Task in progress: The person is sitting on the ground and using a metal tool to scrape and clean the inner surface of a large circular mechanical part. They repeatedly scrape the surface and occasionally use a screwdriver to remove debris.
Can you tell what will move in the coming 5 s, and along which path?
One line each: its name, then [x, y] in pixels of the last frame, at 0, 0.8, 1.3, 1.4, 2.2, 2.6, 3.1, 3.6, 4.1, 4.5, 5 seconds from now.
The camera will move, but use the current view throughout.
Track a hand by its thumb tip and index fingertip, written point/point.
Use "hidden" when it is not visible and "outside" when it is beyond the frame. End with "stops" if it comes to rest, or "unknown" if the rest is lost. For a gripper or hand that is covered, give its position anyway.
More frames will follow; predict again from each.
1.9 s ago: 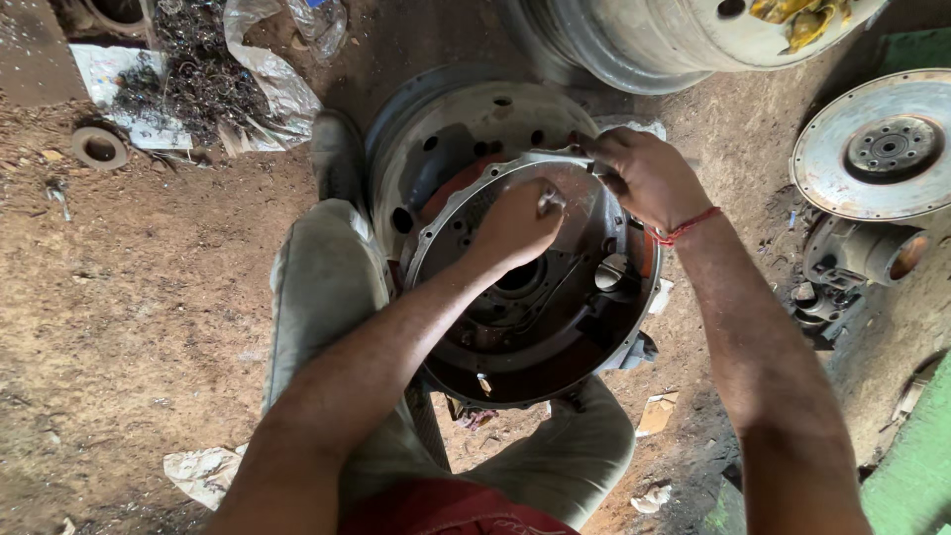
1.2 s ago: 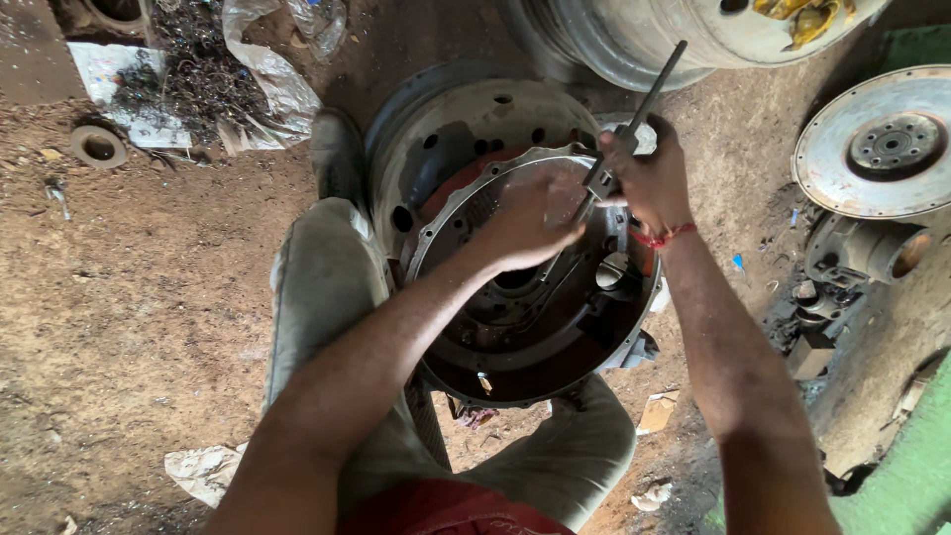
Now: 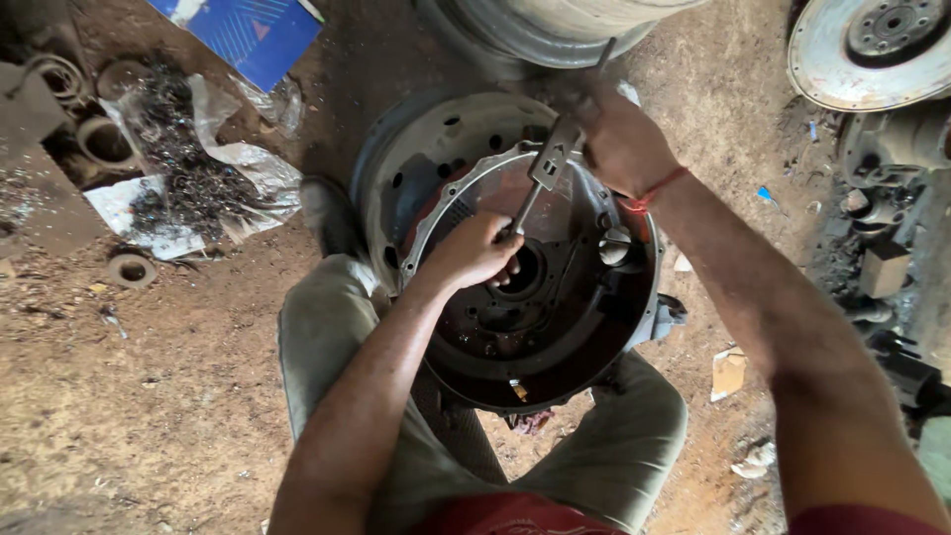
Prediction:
metal tap wrench with tap: [554, 153] [537, 157] [531, 160] [529, 157] [527, 130] [513, 138] [537, 129] [526, 150] [509, 149] [531, 141] [524, 144]
left hand: [520, 240]/[518, 249] [502, 198]/[477, 189] [466, 183]/[449, 143] [465, 182]/[445, 131] [515, 219]/[508, 225] [460, 168]/[448, 141] [533, 231]/[536, 212] [480, 206]/[462, 161] [414, 135]/[408, 120] [401, 133]/[391, 132] [369, 132]/[360, 118]
right hand: [600, 139]/[565, 99] [550, 160]/[525, 150] [542, 178]/[526, 138] [539, 180]/[523, 133] [511, 154]/[529, 127] [521, 171]/[526, 121] [528, 164]/[554, 139] [542, 156]/[541, 123] [532, 134]/[548, 174] [498, 228]/[475, 202] [515, 206]/[526, 213]

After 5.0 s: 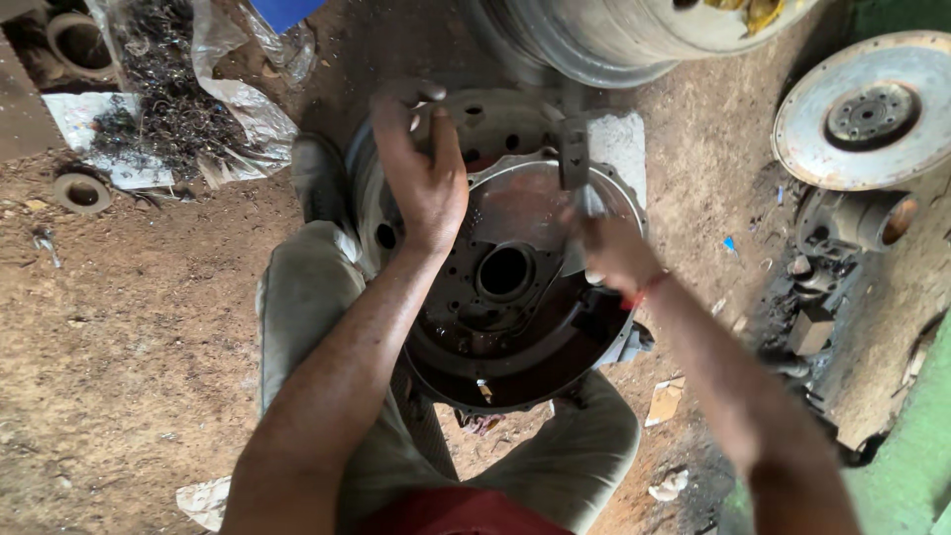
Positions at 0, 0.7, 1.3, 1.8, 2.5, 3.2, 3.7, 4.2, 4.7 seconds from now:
metal tap wrench with tap: [574, 153] [559, 156] [623, 149] [588, 150] [575, 158] [569, 147] [572, 158] [576, 154] [584, 150]
left hand: [439, 110]/[435, 94] [435, 106]/[440, 96] [446, 100]/[449, 90] [456, 109]/[459, 99] [460, 106]/[467, 93] [453, 101]/[456, 92] [457, 104]/[465, 94] [456, 104]/[462, 95] [452, 108]/[460, 100]
right hand: [555, 212]/[559, 221] [574, 146]/[599, 169] [532, 241]/[512, 185] [538, 169]/[566, 181] [515, 195]/[546, 181] [538, 223]/[557, 193] [570, 104]/[578, 74] [489, 158]/[477, 126] [494, 259]/[491, 236]

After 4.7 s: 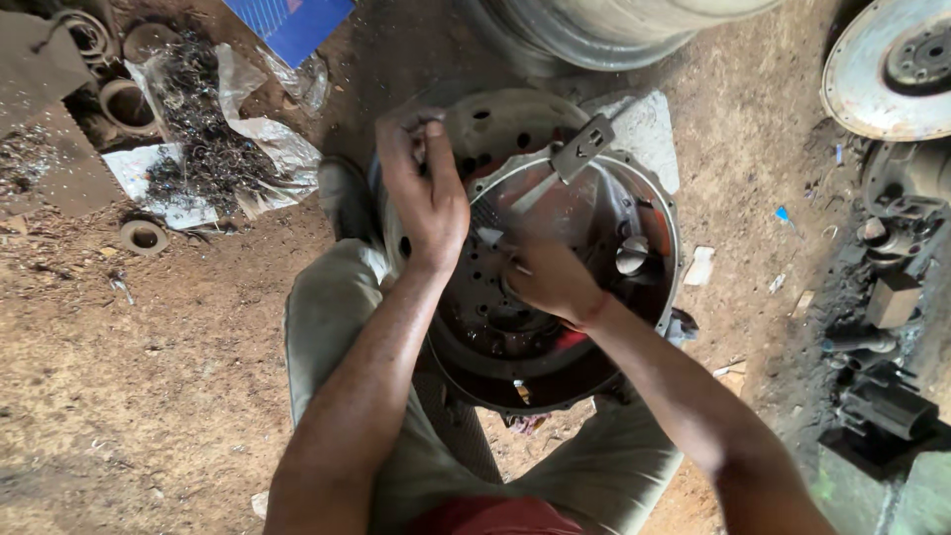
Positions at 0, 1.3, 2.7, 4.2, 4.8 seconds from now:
metal tap wrench with tap: [582, 149] [548, 161] [533, 85] [569, 173] [556, 205]
left hand: [432, 131]/[439, 123] [480, 126]/[467, 136] [547, 171]/[525, 105] [539, 222]/[504, 230] [471, 23]/[451, 32]
right hand: [503, 267]/[499, 244] [600, 162]/[623, 160] [581, 271]/[581, 250] [625, 133]/[648, 124] [603, 242]/[594, 265]

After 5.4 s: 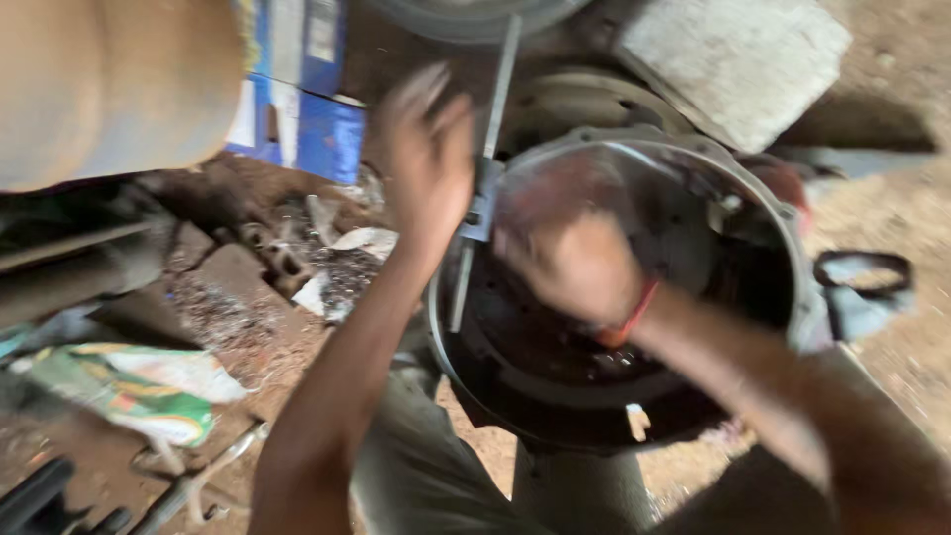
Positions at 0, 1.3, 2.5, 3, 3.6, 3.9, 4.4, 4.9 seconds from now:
metal tap wrench with tap: [481, 199] [472, 188] [458, 196] [436, 202] [459, 182] [468, 178] [503, 184] [583, 141]
left hand: [458, 111]/[435, 71] [375, 148]/[364, 147] [278, 27]/outside [470, 257]/[508, 299] [474, 246]/[493, 296] [479, 246]/[495, 296] [521, 253]/[548, 297] [509, 215]/[507, 216]
right hand: [495, 240]/[500, 212] [562, 195]/[593, 187] [496, 226]/[518, 248] [355, 137]/[388, 112] [401, 97]/[457, 77] [403, 87]/[461, 78] [426, 106]/[432, 82] [494, 1]/outside

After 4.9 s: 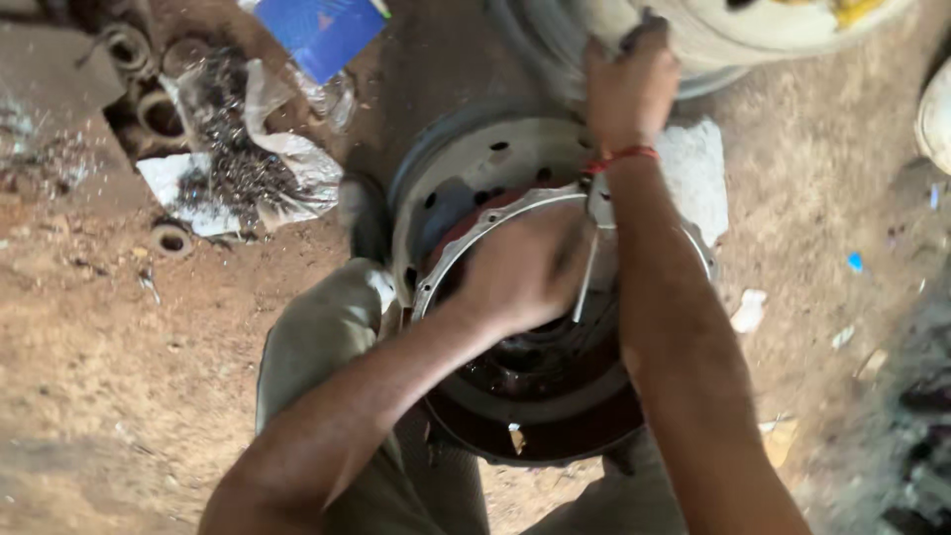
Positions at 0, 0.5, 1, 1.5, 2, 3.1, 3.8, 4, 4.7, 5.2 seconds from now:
metal tap wrench with tap: [603, 196] [575, 198] [562, 210] [583, 206] [591, 204] [587, 202] [604, 205] [588, 223] [616, 222] [608, 191]
left hand: [576, 237]/[566, 236] [618, 119]/[571, 81] [505, 242]/[469, 250] [601, 375]/[616, 352] [544, 208]/[541, 173] [329, 113]/[355, 112] [367, 104]/[397, 105] [417, 131]/[454, 144] [419, 129]/[473, 145] [448, 134]/[498, 159]
right hand: [599, 45]/[634, 46] [558, 261]/[597, 245] [684, 126]/[703, 116] [425, 224]/[444, 226] [646, 234]/[628, 235] [559, 320]/[575, 303] [613, 239]/[581, 205] [565, 272]/[541, 248] [559, 267]/[591, 268] [573, 212]/[549, 190]

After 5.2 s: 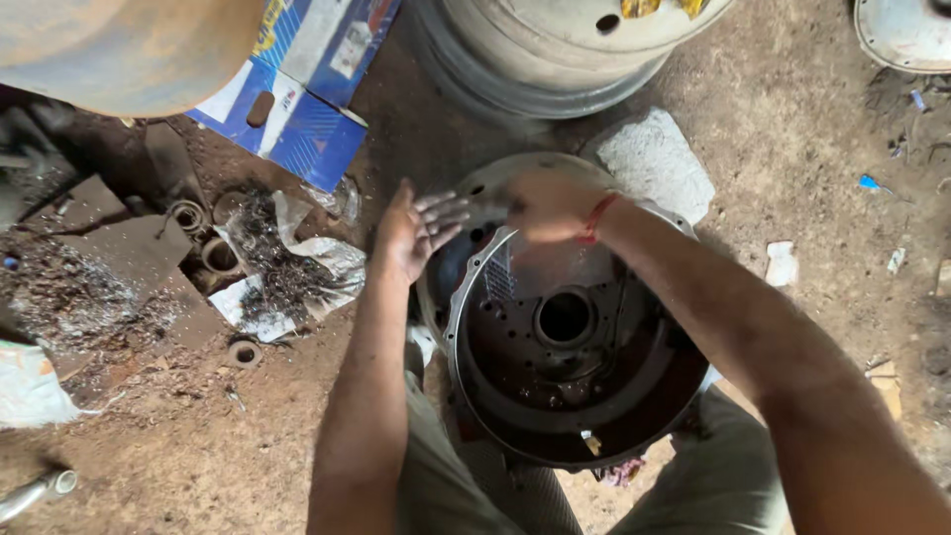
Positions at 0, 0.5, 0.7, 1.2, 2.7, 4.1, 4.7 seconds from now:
metal tap wrench with tap: [547, 201] [547, 213] [544, 226] [536, 223] [542, 217] [527, 262] [487, 262]
left hand: [404, 183]/[451, 197] [399, 184]/[456, 199] [401, 186]/[458, 204] [395, 182]/[454, 201] [406, 180]/[455, 203] [532, 242]/[554, 233] [448, 212]/[532, 224]
right hand: [522, 223]/[498, 211] [536, 245]/[527, 241] [578, 223]/[564, 206] [559, 240]/[548, 237] [547, 193]/[535, 233] [523, 262]/[522, 231] [601, 343]/[627, 344]

